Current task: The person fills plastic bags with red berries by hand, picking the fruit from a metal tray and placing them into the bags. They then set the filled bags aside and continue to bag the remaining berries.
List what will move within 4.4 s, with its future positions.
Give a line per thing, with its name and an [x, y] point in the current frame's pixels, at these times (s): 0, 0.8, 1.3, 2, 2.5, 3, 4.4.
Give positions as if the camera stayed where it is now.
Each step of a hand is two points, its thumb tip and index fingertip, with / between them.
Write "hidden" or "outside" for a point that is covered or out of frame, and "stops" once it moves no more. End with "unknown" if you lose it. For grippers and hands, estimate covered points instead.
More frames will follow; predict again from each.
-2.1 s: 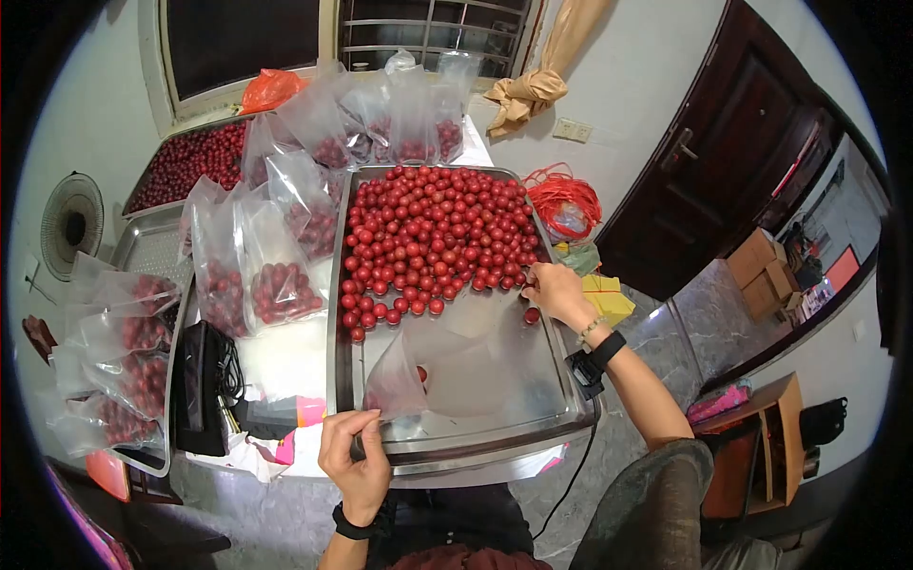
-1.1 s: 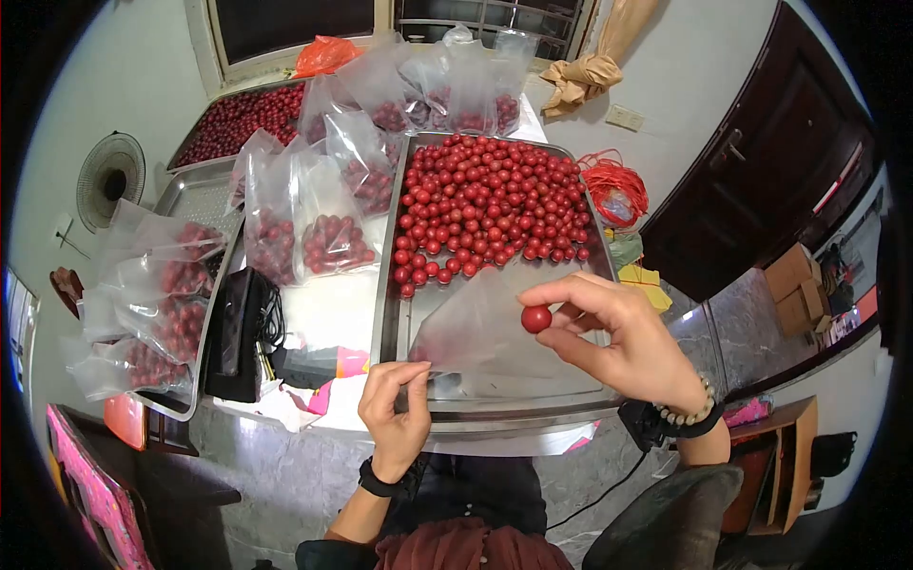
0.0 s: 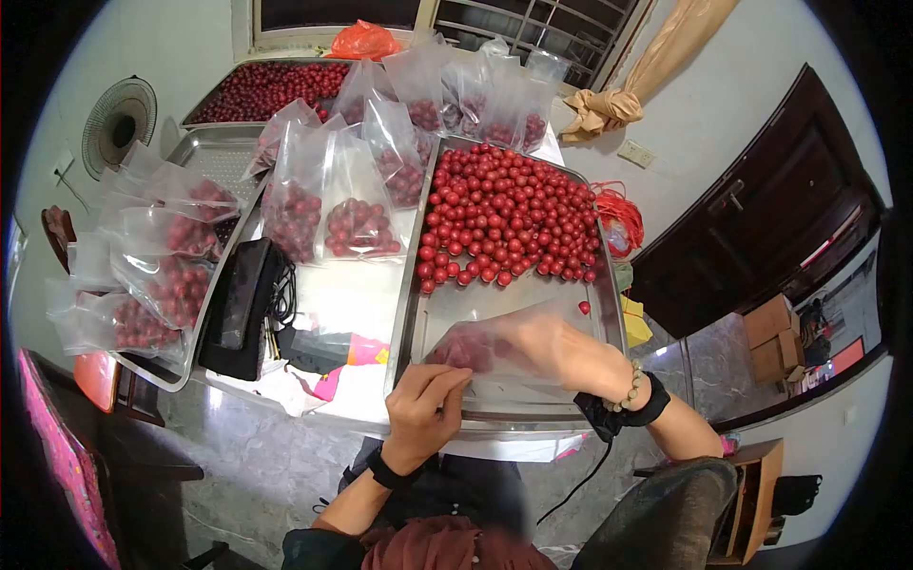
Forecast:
clear plastic bag with berries: [485, 346] [507, 339] [513, 343] [494, 339] [500, 354] [505, 357] [493, 338]
red berry: hidden hidden hidden hidden [563, 268] [614, 306] hidden
right hand: [508, 357]/[474, 333] [581, 318]/[564, 311] [560, 334]/[548, 330] [563, 279]/[567, 262] [562, 276]/[571, 262] [615, 320]/[615, 298] [531, 356]/[511, 341]

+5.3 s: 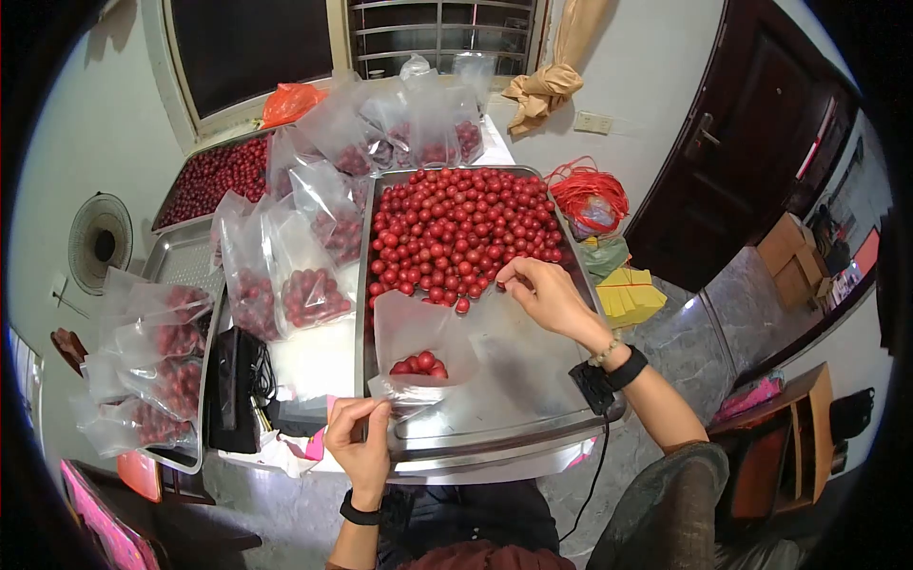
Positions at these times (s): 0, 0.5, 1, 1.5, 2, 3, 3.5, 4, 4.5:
clear plastic bag with berries: [421, 351] [427, 373] [447, 405] [439, 406] [442, 401] [405, 345] [378, 341] [392, 352] [417, 362]
red berry: hidden [466, 289] [476, 285] [508, 384] [468, 397] hidden hidden hidden hidden
left hand: [388, 406]/[381, 401] [392, 417]/[385, 414] [399, 429]/[398, 422] [400, 427]/[399, 422] [432, 433]/[431, 424] [375, 395]/[370, 394] [352, 371]/[352, 376] [364, 385]/[363, 387] [385, 408]/[379, 406]
right hand: [512, 283]/[507, 277] [465, 315]/[471, 296] [479, 302]/[483, 283] [523, 416]/[494, 360] [494, 413]/[479, 385] [497, 358]/[489, 336] [474, 439]/[464, 420] [489, 436]/[478, 422] [529, 352]/[523, 333]

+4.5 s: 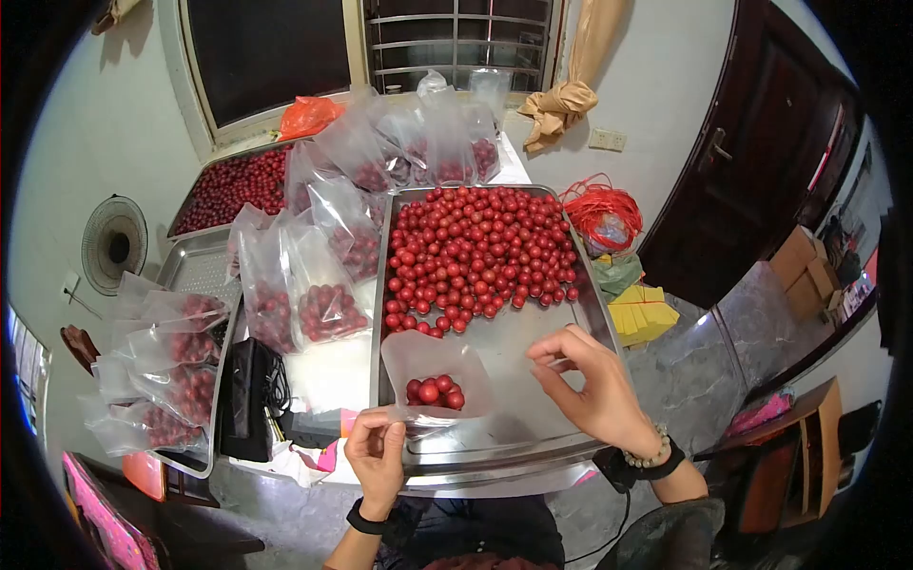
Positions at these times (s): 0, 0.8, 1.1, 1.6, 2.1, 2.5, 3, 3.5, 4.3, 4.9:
clear plastic bag with berries: [432, 380] [448, 397] [452, 400] [456, 419] [435, 398] [418, 385] [429, 380] [413, 388] [465, 422] [468, 419]
red berry: hidden [458, 320] [459, 321] [515, 380] [432, 398] hidden hidden hidden hidden hidden
left hand: [400, 424]/[393, 421] [407, 430]/[403, 427] [412, 432]/[405, 428] [421, 444]/[420, 435] [416, 427]/[410, 416] [401, 431]/[397, 408] [398, 428]/[395, 416] [398, 427]/[393, 418] [406, 445]/[406, 445] [435, 452]/[415, 426]
right hand: [543, 374]/[537, 356] [461, 331]/[465, 314] [463, 328]/[468, 316] [521, 407]/[505, 357] [455, 410]/[444, 388] [435, 389]/[433, 372] [428, 404]/[409, 390] [428, 364]/[411, 353] [469, 447]/[490, 393] [466, 448]/[496, 395]

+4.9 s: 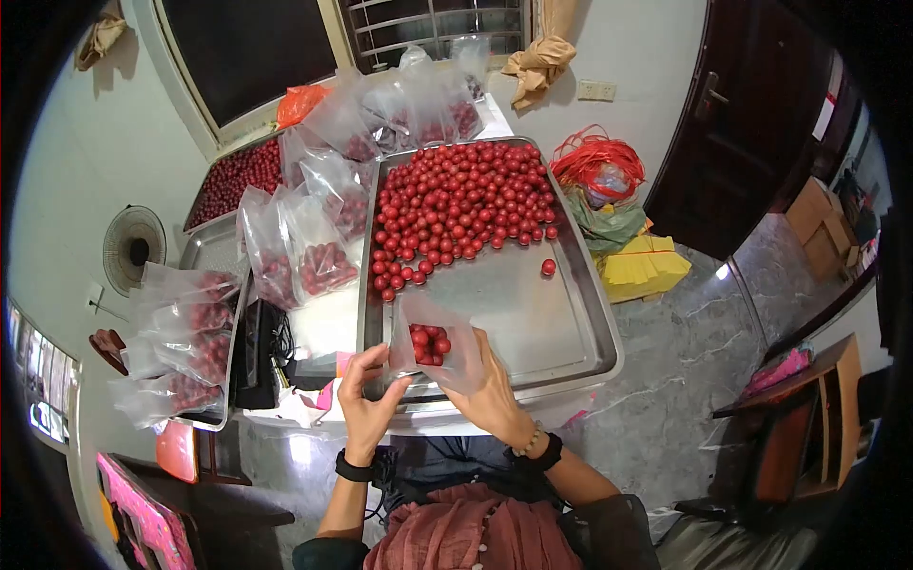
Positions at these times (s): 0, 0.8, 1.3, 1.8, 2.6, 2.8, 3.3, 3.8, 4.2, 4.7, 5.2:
clear plastic bag with berries: [434, 343] [426, 321] [424, 340] [409, 350] [407, 326] [409, 325] [372, 292] [371, 309] [370, 308] [368, 312] [393, 307]
red berry: hidden hidden hidden hidden [481, 202] [440, 182] hidden hidden hidden hidden hidden
left hand: [406, 377]/[386, 351] [389, 364]/[385, 357] [387, 366]/[384, 360] [375, 366]/[371, 360] [370, 349]/[371, 339] [373, 347]/[373, 339] [363, 333]/[360, 325] [369, 347]/[364, 340] [371, 348]/[367, 343] [376, 354]/[365, 349] [384, 347]/[371, 339]
right hand: [434, 373]/[458, 319] [428, 371]/[457, 321] [464, 345]/[450, 301] [486, 226]/[475, 205] [483, 206]/[478, 196] [447, 187]/[435, 174] [411, 276]/[381, 279] [403, 300]/[368, 323] [406, 303]/[373, 330] [397, 306]/[376, 316] [433, 321]/[417, 309]

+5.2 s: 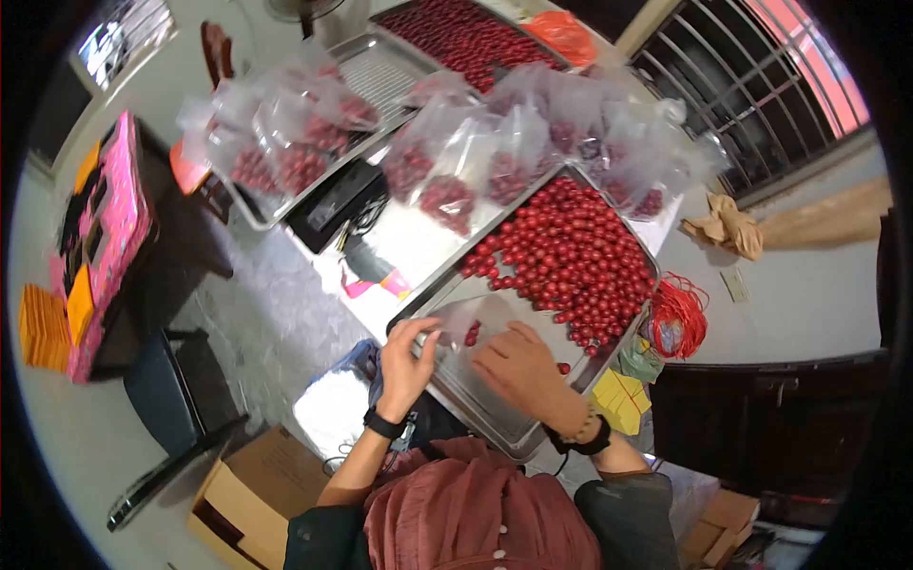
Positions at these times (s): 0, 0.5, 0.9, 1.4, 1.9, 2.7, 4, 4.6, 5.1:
clear plastic bag with berries: [468, 331] [488, 324] [478, 315] [479, 319] [475, 319] [476, 302] [464, 291] [459, 295] [465, 313]
red berry: hidden hidden [504, 255] [495, 260] [535, 271] hidden hidden hidden hidden
left hand: [436, 337]/[434, 323] [451, 330]/[458, 320] [440, 320]/[447, 309] [442, 322]/[451, 312] [441, 319]/[447, 308] [440, 322]/[445, 311] [427, 276]/[429, 273] [424, 299]/[424, 301] [424, 315]/[431, 305]
right hand: [479, 373]/[480, 360] [524, 357]/[524, 344] [500, 262]/[509, 255] [493, 264]/[502, 257] [540, 276]/[536, 256] [468, 333]/[465, 329] [499, 293]/[500, 295] [502, 303]/[497, 302] [500, 286]/[508, 278]

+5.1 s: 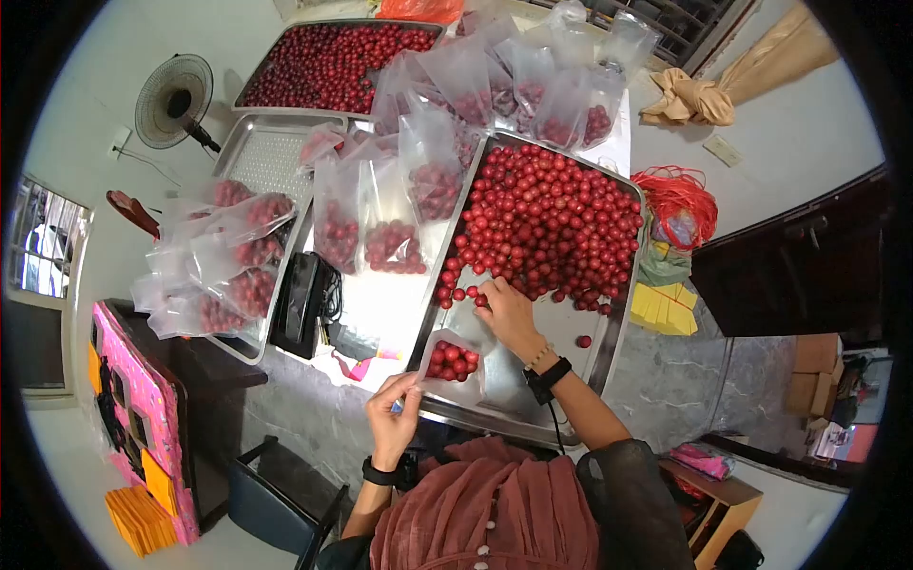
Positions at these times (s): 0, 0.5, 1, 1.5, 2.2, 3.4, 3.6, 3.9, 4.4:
red berry: [481, 299] [486, 302] [484, 318] [487, 341] hidden hidden hidden hidden hidden
red berry: hidden hidden hidden hidden hidden hidden hidden [453, 296] [465, 353]
right hand: [480, 306]/[484, 294] [486, 313]/[492, 301] [484, 325]/[487, 314] [495, 351]/[488, 325] [449, 389]/[448, 381] [442, 306]/[454, 291] [441, 304]/[452, 287] [445, 302]/[455, 287] [473, 360]/[472, 339]

